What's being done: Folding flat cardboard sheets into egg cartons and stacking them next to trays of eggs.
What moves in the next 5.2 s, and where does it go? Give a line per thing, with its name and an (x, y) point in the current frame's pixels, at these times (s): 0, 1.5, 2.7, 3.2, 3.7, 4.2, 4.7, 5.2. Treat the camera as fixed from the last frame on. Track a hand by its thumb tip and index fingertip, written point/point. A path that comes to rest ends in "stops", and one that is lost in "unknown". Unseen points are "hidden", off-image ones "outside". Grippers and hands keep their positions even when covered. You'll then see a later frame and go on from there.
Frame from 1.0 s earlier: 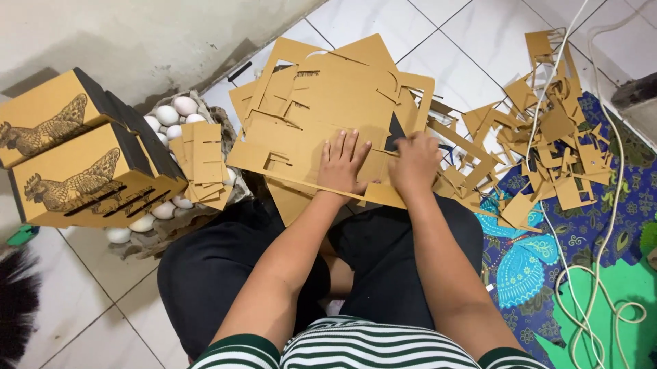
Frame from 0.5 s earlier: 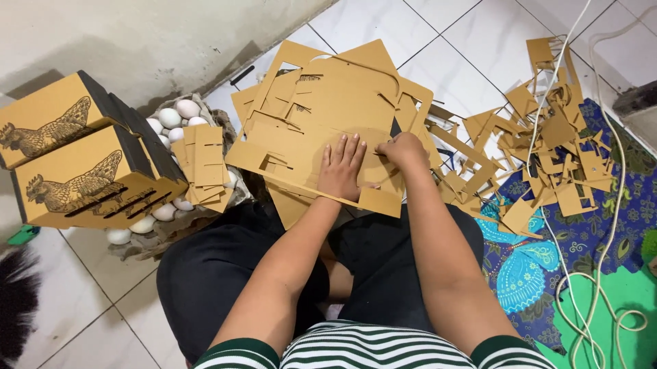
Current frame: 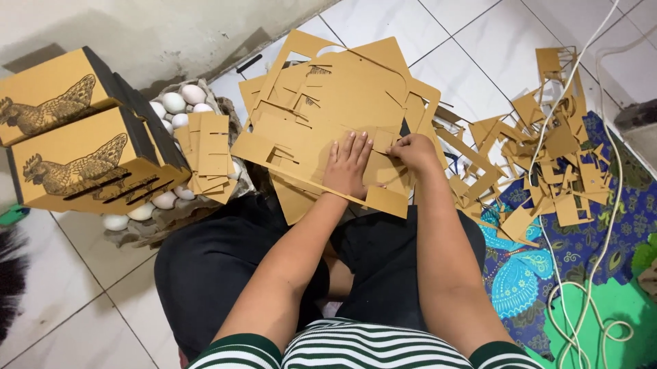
large cardboard offcut frame: (334, 125) (340, 123) (478, 132) hidden hidden hidden hidden hidden
thin cardboard offcut: hidden hidden (363, 116) (367, 116) (394, 124) (554, 143) (519, 134) hidden
slotted cardboard sheet: (344, 113) (344, 113) (344, 113) (344, 113) (344, 113) (344, 113) (344, 113) (360, 150)
left hand: (380, 188)/(370, 140) (375, 183)/(383, 151) (333, 173)/(326, 151) (336, 172)/(327, 156) (335, 178)/(328, 156) (330, 183)/(323, 157) (337, 177)/(332, 150) (316, 175)/(303, 150)
right hand: (391, 153)/(394, 155) (411, 151)/(427, 149) (480, 161)/(481, 159) (384, 174)/(385, 149) (432, 156)/(432, 141) (582, 190)/(596, 182) (470, 177)/(501, 160) (384, 215)/(399, 167)

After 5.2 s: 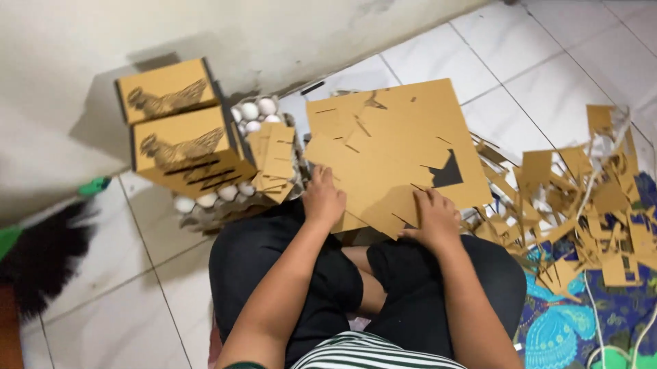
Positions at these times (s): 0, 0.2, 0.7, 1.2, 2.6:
slotted cardboard sheet: (380, 174) (376, 180) (384, 157) (390, 157) (390, 152)
left hand: (339, 194)/(328, 172) (334, 190)/(319, 166) (319, 191)/(306, 173) (310, 182)/(292, 172) (340, 197)/(350, 198)
right hand: (400, 235)/(416, 192) (421, 236)/(420, 198) (423, 204)/(436, 186) (377, 230)/(394, 195) (360, 184)/(348, 185)

